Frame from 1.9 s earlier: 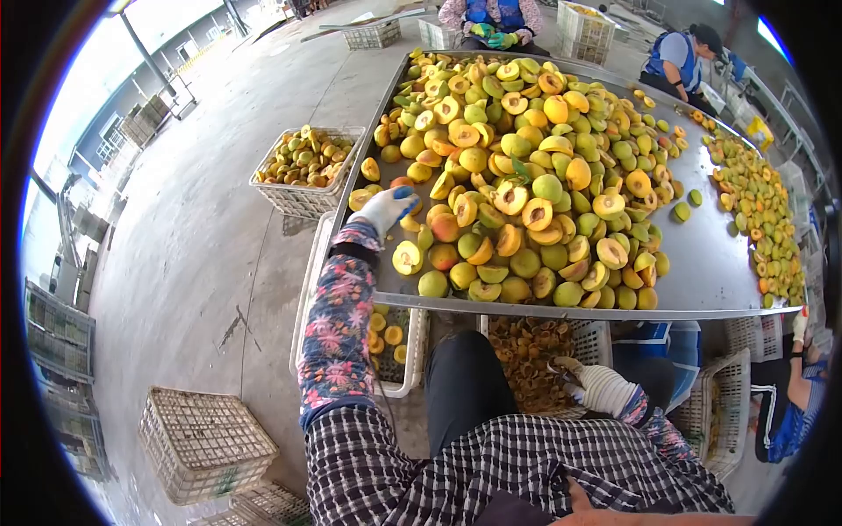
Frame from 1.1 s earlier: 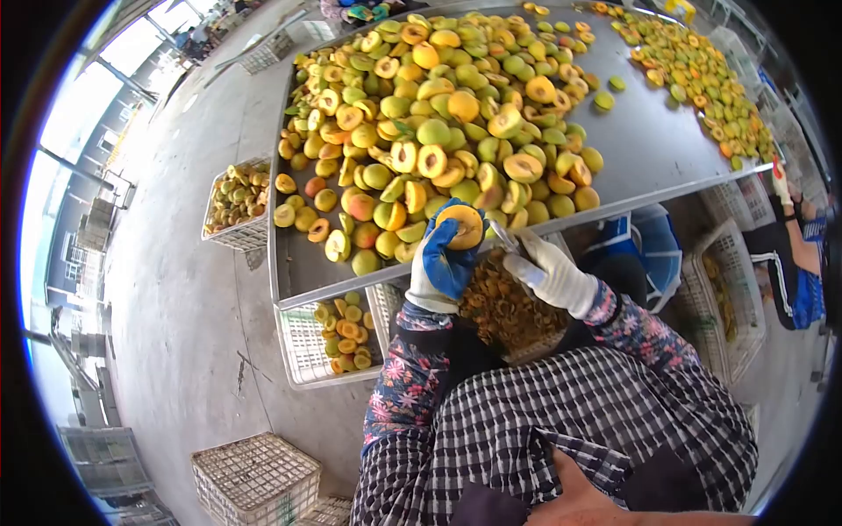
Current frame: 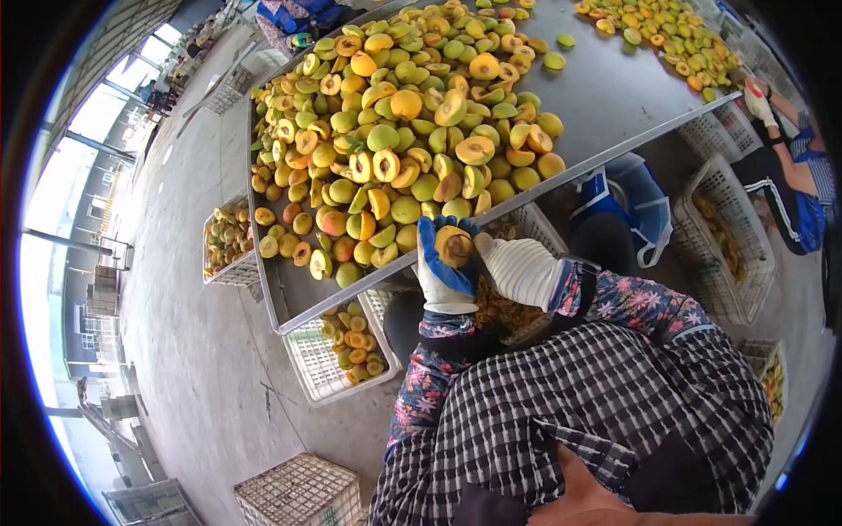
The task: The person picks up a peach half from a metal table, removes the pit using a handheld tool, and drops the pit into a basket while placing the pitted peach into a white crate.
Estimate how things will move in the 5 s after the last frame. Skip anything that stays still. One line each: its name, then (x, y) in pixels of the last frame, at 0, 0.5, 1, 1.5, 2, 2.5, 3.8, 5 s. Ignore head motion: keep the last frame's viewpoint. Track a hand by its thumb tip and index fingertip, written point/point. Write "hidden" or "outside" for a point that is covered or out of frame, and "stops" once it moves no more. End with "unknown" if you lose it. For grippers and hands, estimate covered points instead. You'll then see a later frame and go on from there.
metal pitting tool: (467, 247) (469, 258) (466, 263) (467, 257) (466, 279) (512, 284) (434, 234) (447, 254)
pale yellow peach half: (321, 264) (321, 264) (321, 264) (321, 264) (321, 264) (321, 264) (404, 242) (429, 248)
left hand: (418, 227)/(440, 222) (444, 240)/(435, 223) (454, 239)/(453, 232) (438, 232)/(453, 228) (424, 232)/(452, 231) (315, 306)/(302, 306) (366, 236)/(391, 206) (383, 237)/(418, 218)
right hand: (490, 264)/(487, 244) (469, 280)/(467, 263) (471, 285)/(473, 284) (477, 274)/(473, 252) (472, 269)/(478, 299) (533, 296)/(508, 274) (455, 261)/(452, 234) (462, 275)/(464, 251)

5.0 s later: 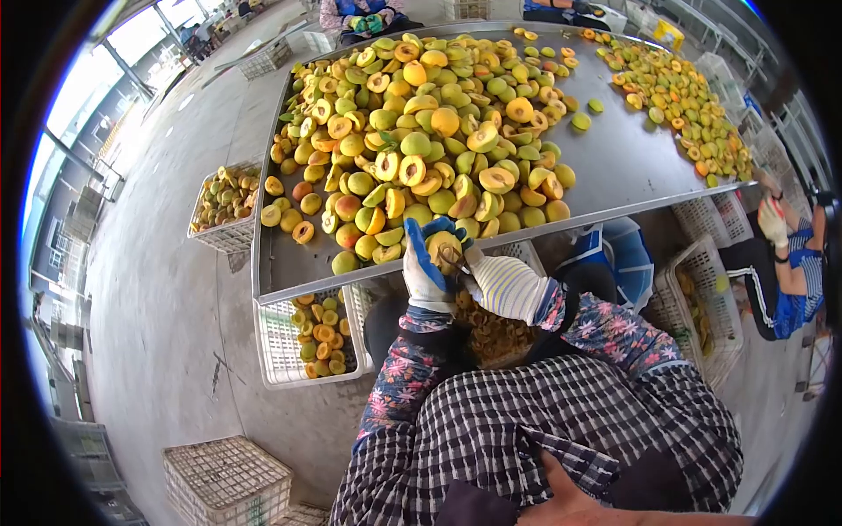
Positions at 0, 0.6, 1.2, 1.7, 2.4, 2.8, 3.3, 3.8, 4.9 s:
metal pitting tool: (457, 260) (460, 259) (472, 274) (484, 270) (507, 293) (493, 296) (488, 287) (449, 252) (457, 266)
pale yellow peach half: (443, 250) (447, 246) (465, 258) (476, 258) (395, 286) hidden hidden hidden hidden
green-skinned peach half: (346, 263) (346, 263) (346, 263) (346, 263) (346, 263) (346, 263) (337, 239) (432, 250) (439, 251)
left hand: (404, 228)/(438, 221) (411, 226)/(438, 216) (457, 216)/(474, 234) (474, 220)/(487, 232) (378, 254)/(383, 256) (338, 259)/(319, 249) (325, 234)/(330, 222) (402, 234)/(434, 222) (414, 232)/(436, 230)
right hand: (465, 282)/(472, 262) (461, 275)/(462, 261) (472, 274)/(481, 296) (481, 276)/(483, 297) (514, 307)/(520, 295) (501, 312)/(511, 298) (496, 306)/(501, 294) (463, 275)/(463, 250) (467, 289)/(456, 263)

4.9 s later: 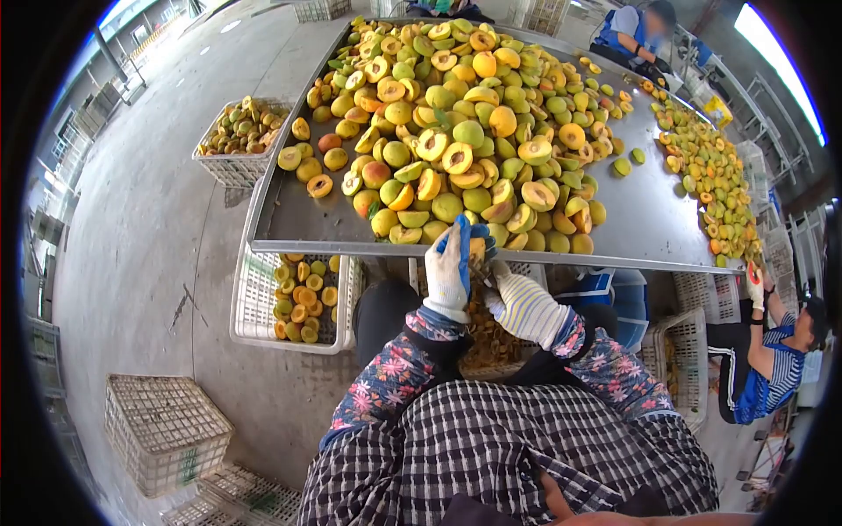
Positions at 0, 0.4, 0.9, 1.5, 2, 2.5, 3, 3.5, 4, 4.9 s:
metal pitting tool: (485, 270) (492, 282) (490, 281) (493, 278) (496, 290) (528, 310) (521, 309) (516, 304) (496, 260) (491, 269)
green-skinned peach half: (476, 250) (488, 260) (490, 262) (484, 264) (497, 271) hidden hidden hidden hidden hidden
yellow-green peach half: (384, 224) (384, 224) (384, 224) (384, 224) (384, 224) (384, 224) (382, 214) (379, 204) (476, 249) (482, 259)
left hand: (458, 222)/(478, 227) (476, 229)/(493, 241) (478, 229)/(495, 239) (461, 217)/(498, 237) (481, 224)/(507, 249) (374, 240)/(374, 235) (398, 222)/(378, 203) (379, 189)/(372, 180) (454, 226)/(480, 220) (464, 237)/(483, 230)
right hand: (489, 296)/(485, 266) (487, 301)/(484, 281) (485, 305)/(483, 294) (495, 291)/(495, 313) (513, 288)/(498, 314) (534, 329)/(533, 304) (530, 329)/(526, 299) (520, 326)/(523, 301) (501, 287)/(511, 259) (499, 288)/(508, 271)

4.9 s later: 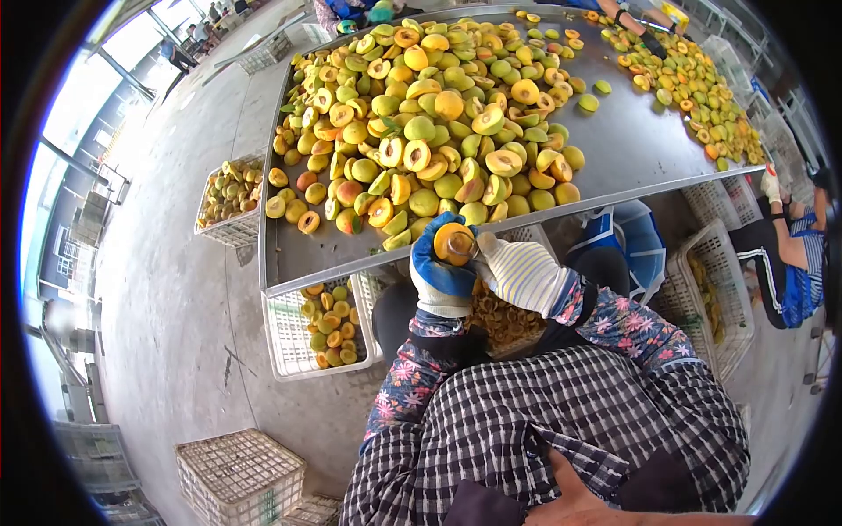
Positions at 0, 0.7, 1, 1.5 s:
left hand: (429, 230)/(445, 216) (411, 229)/(438, 214) (448, 230)/(450, 223) (460, 231)/(456, 225)
right hand: (480, 265)/(484, 246) (469, 277)/(475, 249) (476, 280)/(481, 260) (476, 280)/(473, 261)

